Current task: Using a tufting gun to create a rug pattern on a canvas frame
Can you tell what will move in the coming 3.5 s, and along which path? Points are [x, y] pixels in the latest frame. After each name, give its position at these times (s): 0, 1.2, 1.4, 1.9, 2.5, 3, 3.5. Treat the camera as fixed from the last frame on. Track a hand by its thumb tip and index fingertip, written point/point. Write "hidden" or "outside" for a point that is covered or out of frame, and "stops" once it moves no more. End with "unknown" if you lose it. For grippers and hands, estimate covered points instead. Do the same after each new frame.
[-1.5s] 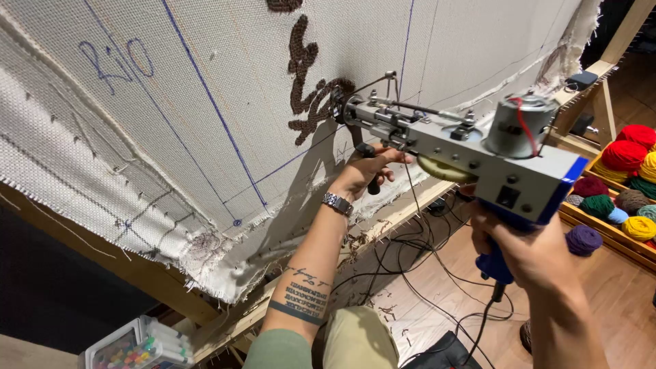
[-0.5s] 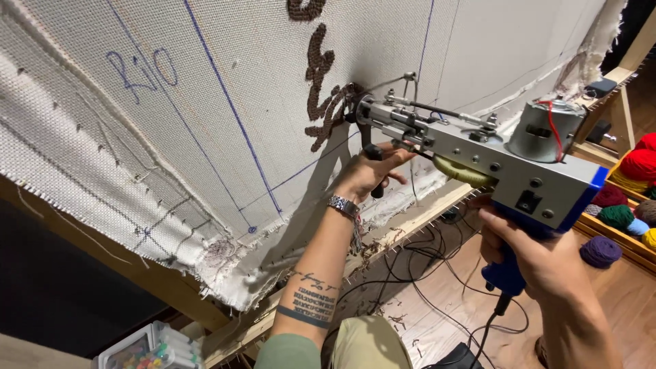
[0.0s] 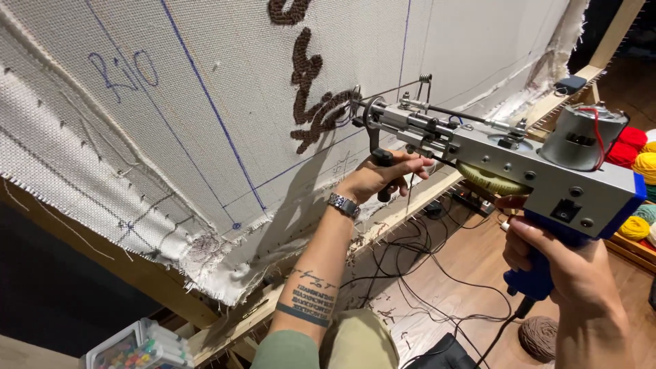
silver and blue tufting gun: [507, 164] [534, 171] [469, 180] [378, 233] [388, 259] stops
left hand: [419, 165]/[427, 168] [420, 169]/[438, 169] [372, 200]/[379, 203] [301, 262]/[304, 255] [297, 268]/[301, 259] [311, 279]/[311, 280] [316, 326]/[317, 333]
right hand: [513, 224]/[508, 216] [562, 232]/[522, 209] [569, 203]/[490, 155] [369, 130]/[358, 111] [338, 135]/[333, 102] [344, 138]/[332, 103] [342, 138]/[332, 108]

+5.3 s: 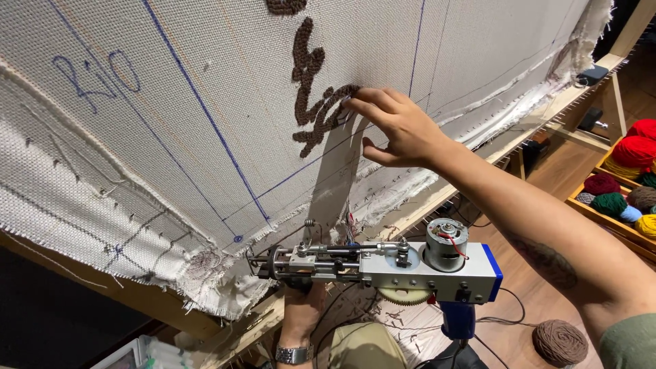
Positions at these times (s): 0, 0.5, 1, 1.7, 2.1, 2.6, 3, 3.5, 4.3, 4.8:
silver and blue tufting gun: hidden hidden hidden [423, 271] [512, 214] [571, 174] [552, 166] [550, 163] [549, 166] [521, 158]
right hand: [366, 142]/[348, 104] [352, 112]/[353, 105] [354, 106]/[360, 104] [416, 130]/[405, 134] [634, 227]/[557, 211] [604, 241]/[596, 231] [583, 233]/[584, 229] [577, 228]/[580, 227] [572, 229]/[573, 219] [550, 228]/[555, 225]

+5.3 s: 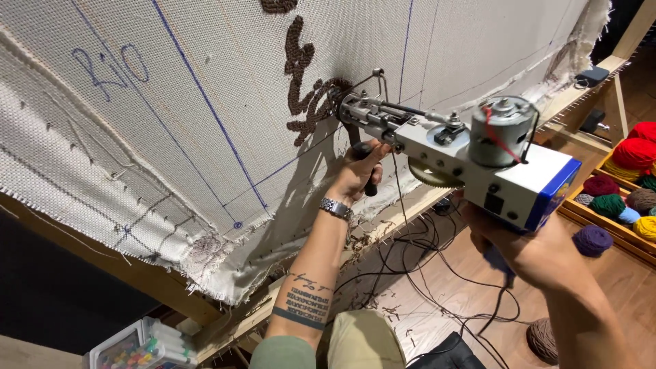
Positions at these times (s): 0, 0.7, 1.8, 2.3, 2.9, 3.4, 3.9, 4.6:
silver and blue tufting gun: [453, 160] [452, 145] [538, 171] [544, 175] [514, 171] [503, 166] [492, 164] [450, 157]
left hand: [384, 148]/[383, 151] [378, 141]/[381, 144] [433, 163]/[445, 158] [354, 114]/[365, 109] [416, 171]/[419, 159] [422, 171]/[415, 174] [414, 166]/[410, 166] [381, 143]/[383, 152]
right hand: [468, 214]/[468, 216] [457, 206]/[460, 205] [544, 244]/[535, 226] [551, 246]/[542, 235] [531, 244]/[515, 220] [524, 237]/[505, 214] [510, 229]/[492, 208] [450, 216]/[449, 205]

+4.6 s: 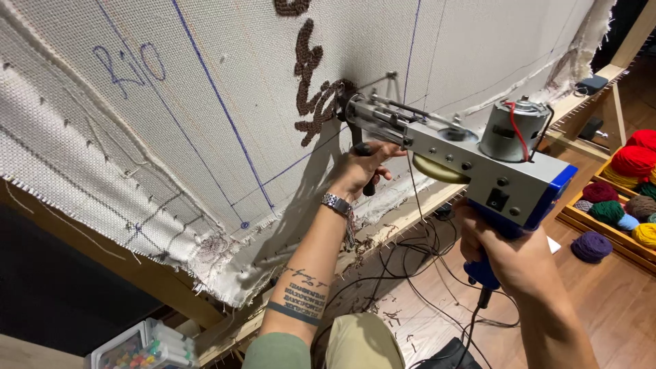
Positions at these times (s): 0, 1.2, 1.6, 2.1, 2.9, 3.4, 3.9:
silver and blue tufting gun: [461, 160] [529, 177] [532, 190] [573, 207] [572, 155] [562, 126] [604, 101]
left hand: [391, 146]/[392, 154] [444, 175]/[449, 176] [444, 183]/[440, 188] [449, 175]/[459, 158] [415, 148]/[408, 125] [467, 155]/[457, 162] [506, 140]/[501, 135]
right hand: [464, 218]/[462, 207] [538, 249]/[533, 241] [543, 261]/[534, 241] [567, 269]/[543, 241] [602, 220]/[596, 218] [633, 171]/[623, 170] outside

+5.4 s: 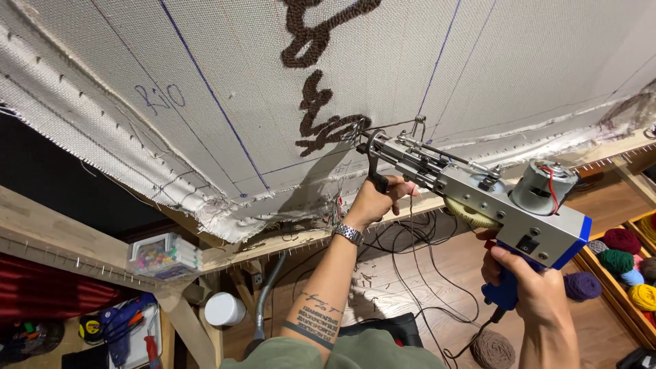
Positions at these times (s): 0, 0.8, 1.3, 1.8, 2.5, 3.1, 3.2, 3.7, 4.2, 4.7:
silver and blue tufting gun: [482, 202] [458, 194] [432, 201] [430, 190] [474, 220] [497, 221] [498, 221] [494, 225] [477, 224] [472, 220]
left hand: [413, 183]/[416, 194] [401, 176]/[398, 179] [384, 167]/[379, 174] [388, 159]/[386, 162] [409, 191]/[403, 194] [383, 161]/[395, 167] [346, 142]/[359, 140] [357, 143]/[361, 139] [394, 206]/[397, 181] [413, 207]/[409, 207]
right hand: [494, 248]/[496, 248] [468, 240]/[471, 239] [430, 245]/[438, 242] [426, 232]/[429, 241] [479, 272]/[485, 264] [500, 277]/[502, 272] [503, 277]/[511, 275] [500, 282]/[502, 270] [485, 282]/[483, 271] [482, 278]/[482, 268]

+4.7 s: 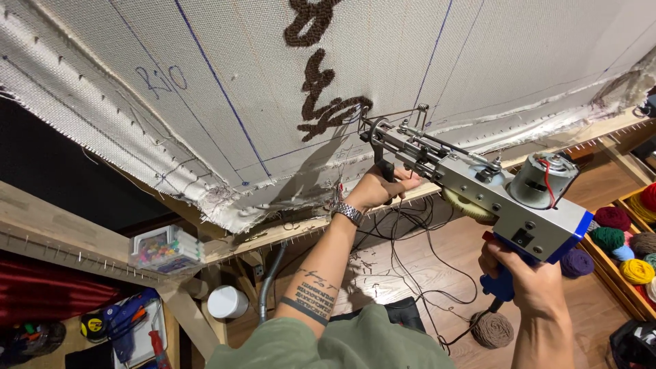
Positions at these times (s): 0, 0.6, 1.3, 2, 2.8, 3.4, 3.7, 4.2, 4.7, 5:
silver and blue tufting gun: [479, 192] [479, 185] [476, 182] [441, 175] [431, 164] [477, 182] [494, 184] [487, 187] [478, 182] [473, 179]
left hand: [418, 184]/[414, 185] [412, 176]/[416, 181] [413, 178]/[411, 181] [397, 160]/[395, 161] [389, 147]/[386, 146] [413, 168]/[416, 171] [423, 168]/[429, 167] [421, 173]/[425, 176] [417, 174]/[421, 171] [414, 173]/[417, 167]
right hand: [491, 245]/[491, 237] [488, 238]/[490, 234] [484, 234]/[483, 230] [446, 225]/[453, 217] [437, 213]/[437, 213] [487, 235]/[491, 225] [501, 240]/[505, 228] [498, 242]/[501, 233] [488, 236]/[491, 230] [483, 232]/[484, 226]

